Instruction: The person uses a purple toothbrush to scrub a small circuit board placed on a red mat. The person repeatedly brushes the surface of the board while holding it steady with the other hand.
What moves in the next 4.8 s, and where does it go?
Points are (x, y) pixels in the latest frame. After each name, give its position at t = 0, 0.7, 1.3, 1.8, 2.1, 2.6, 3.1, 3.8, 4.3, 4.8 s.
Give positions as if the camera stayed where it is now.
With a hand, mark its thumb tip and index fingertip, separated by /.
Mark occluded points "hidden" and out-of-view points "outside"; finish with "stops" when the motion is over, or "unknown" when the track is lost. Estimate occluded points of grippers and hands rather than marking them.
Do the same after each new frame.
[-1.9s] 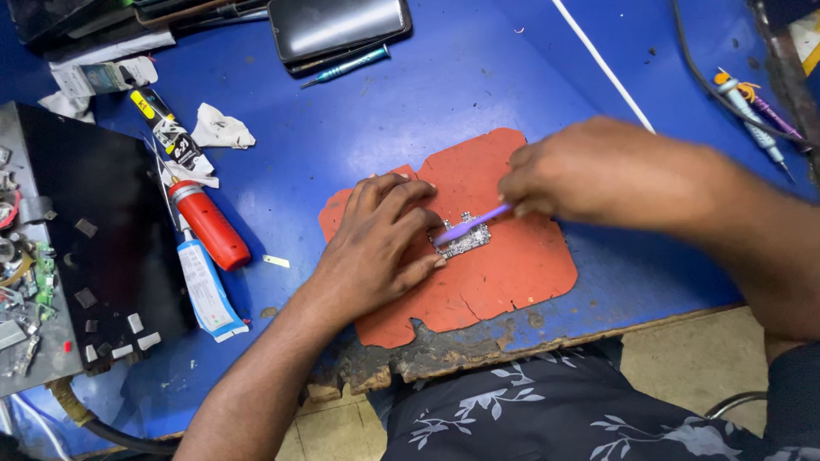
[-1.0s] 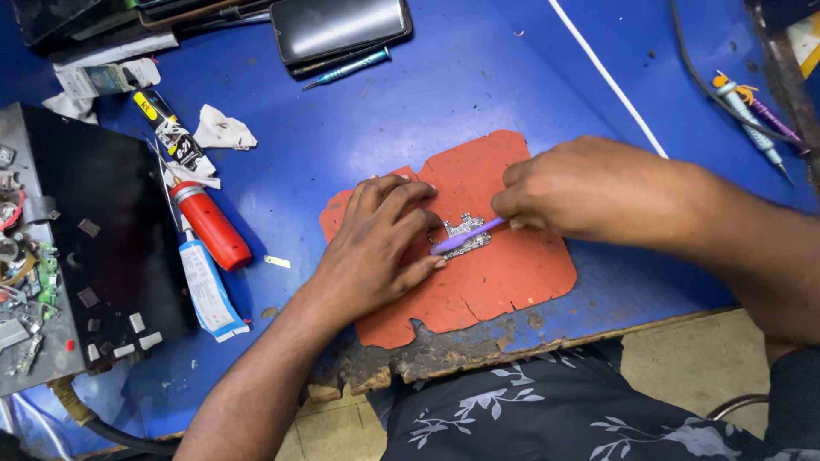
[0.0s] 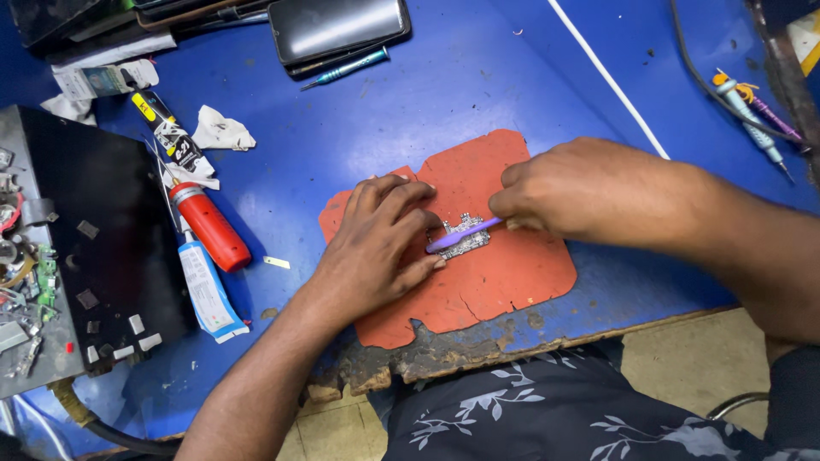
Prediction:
purple toothbrush: (470, 232) (471, 228) (471, 230) (500, 206) (503, 207) (474, 233) (499, 205) (479, 222) (494, 205) (470, 222)
right hand: (532, 223)/(527, 212) (540, 218)/(527, 208) (532, 219)/(524, 208) (546, 202)/(546, 191) (542, 208)/(536, 193) (537, 224)/(528, 211) (535, 205)/(531, 191) (530, 219)/(522, 202) (531, 209)/(526, 194) (536, 207)/(526, 199)

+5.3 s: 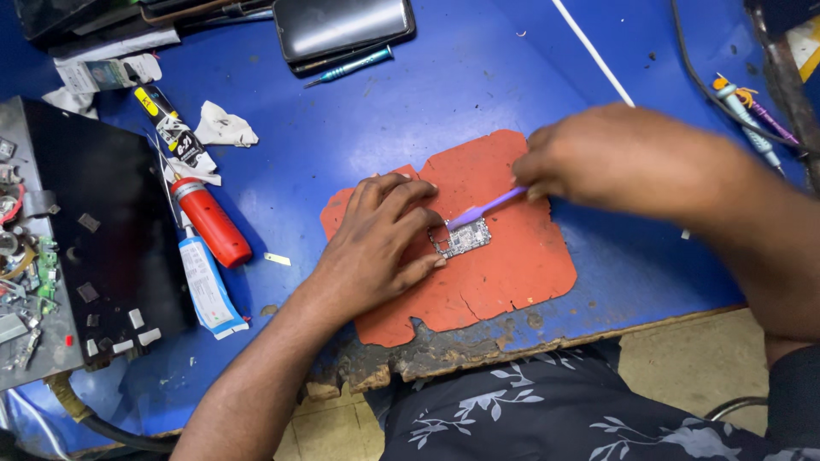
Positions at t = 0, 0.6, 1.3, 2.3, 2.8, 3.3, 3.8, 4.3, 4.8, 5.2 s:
purple toothbrush: (493, 205) (496, 202) (506, 154) (485, 164) (485, 148) (491, 213) (466, 213) (476, 223) (464, 220) (483, 211)
right hand: (530, 208)/(528, 196) (526, 207)/(529, 194) (550, 138)/(532, 121) (511, 156)/(498, 136) (492, 136)/(502, 107) (504, 210)/(524, 182) (477, 208)/(487, 177) (502, 214)/(521, 187) (509, 204)/(504, 193) (516, 207)/(508, 190)

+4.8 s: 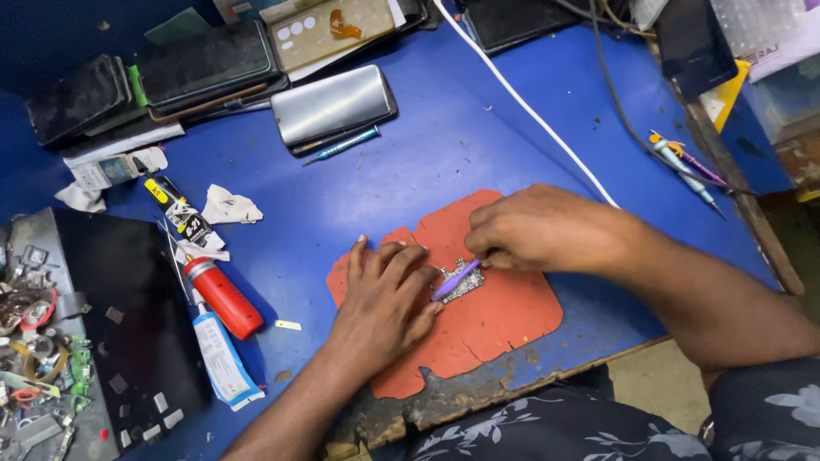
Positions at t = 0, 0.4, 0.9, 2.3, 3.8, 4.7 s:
purple toothbrush: (463, 274) (478, 264) (475, 259) (502, 237) (456, 269) (462, 275)
right hand: (501, 257)/(495, 247) (507, 258)/(498, 243) (512, 252)/(503, 235) (537, 229)/(522, 215) (505, 264)/(479, 257) (499, 271)/(487, 257)

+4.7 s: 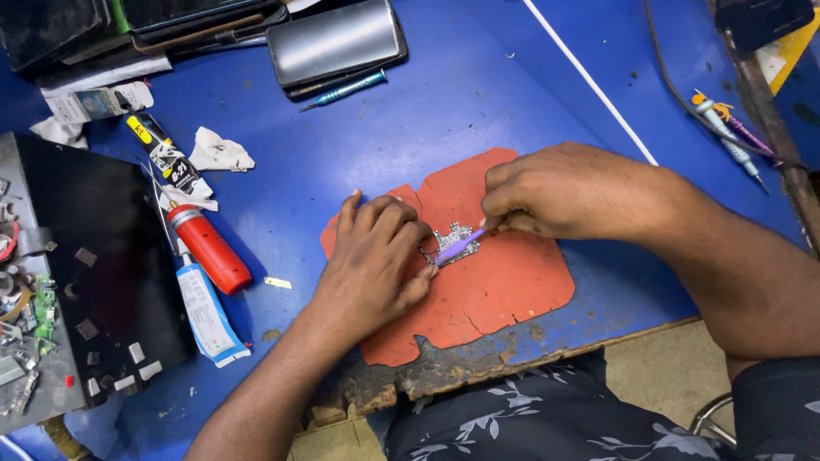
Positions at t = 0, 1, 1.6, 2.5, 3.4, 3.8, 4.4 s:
purple toothbrush: (466, 241) (473, 233) (482, 223) (470, 231) (467, 233) (464, 237) (472, 227)
right hand: (507, 239)/(496, 223) (507, 230)/(494, 221) (515, 224)/(502, 212) (511, 223)/(499, 214) (515, 227)/(498, 218) (511, 232)/(491, 223) (516, 222)/(504, 213)

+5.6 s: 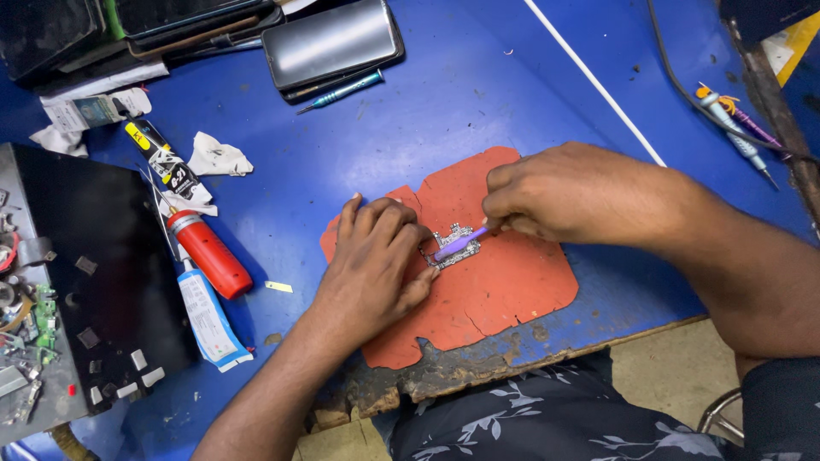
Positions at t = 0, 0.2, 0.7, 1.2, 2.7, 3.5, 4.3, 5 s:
purple toothbrush: (468, 238) (473, 231) (470, 233) (476, 231) (452, 247) (474, 231) (452, 250) (465, 243)
right hand: (516, 230)/(500, 221) (512, 224)/(503, 214) (511, 228)/(502, 218) (519, 228)/(507, 216) (512, 238)/(488, 231) (517, 230)/(494, 219) (508, 240)/(484, 234) (521, 240)/(481, 229)

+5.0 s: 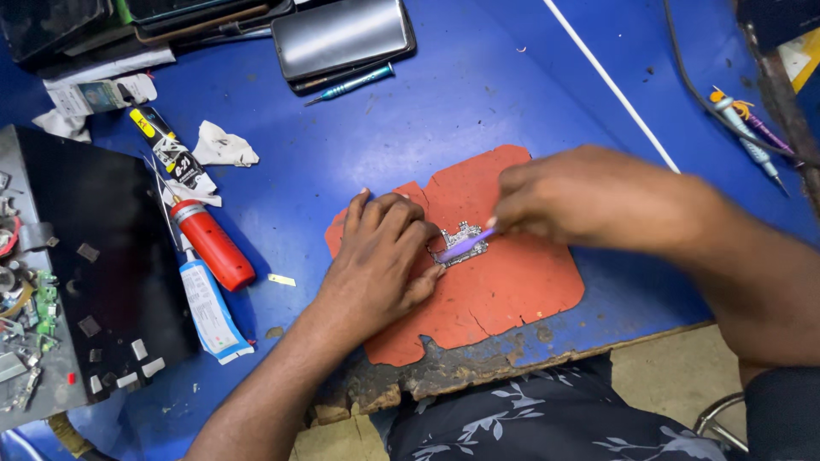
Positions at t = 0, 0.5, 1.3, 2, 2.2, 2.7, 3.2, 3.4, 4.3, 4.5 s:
purple toothbrush: (471, 242) (462, 241) (483, 226) (479, 226) (474, 241) (468, 235) (482, 228) (461, 237) (464, 238) (485, 224)
right hand: (528, 241)/(488, 229) (538, 238)/(506, 224) (517, 228)/(500, 215) (522, 224)/(493, 213) (526, 235)/(499, 224) (535, 232)/(502, 222) (522, 232)/(497, 218) (525, 229)/(498, 222) (543, 229)/(501, 220) (524, 221)/(503, 209)

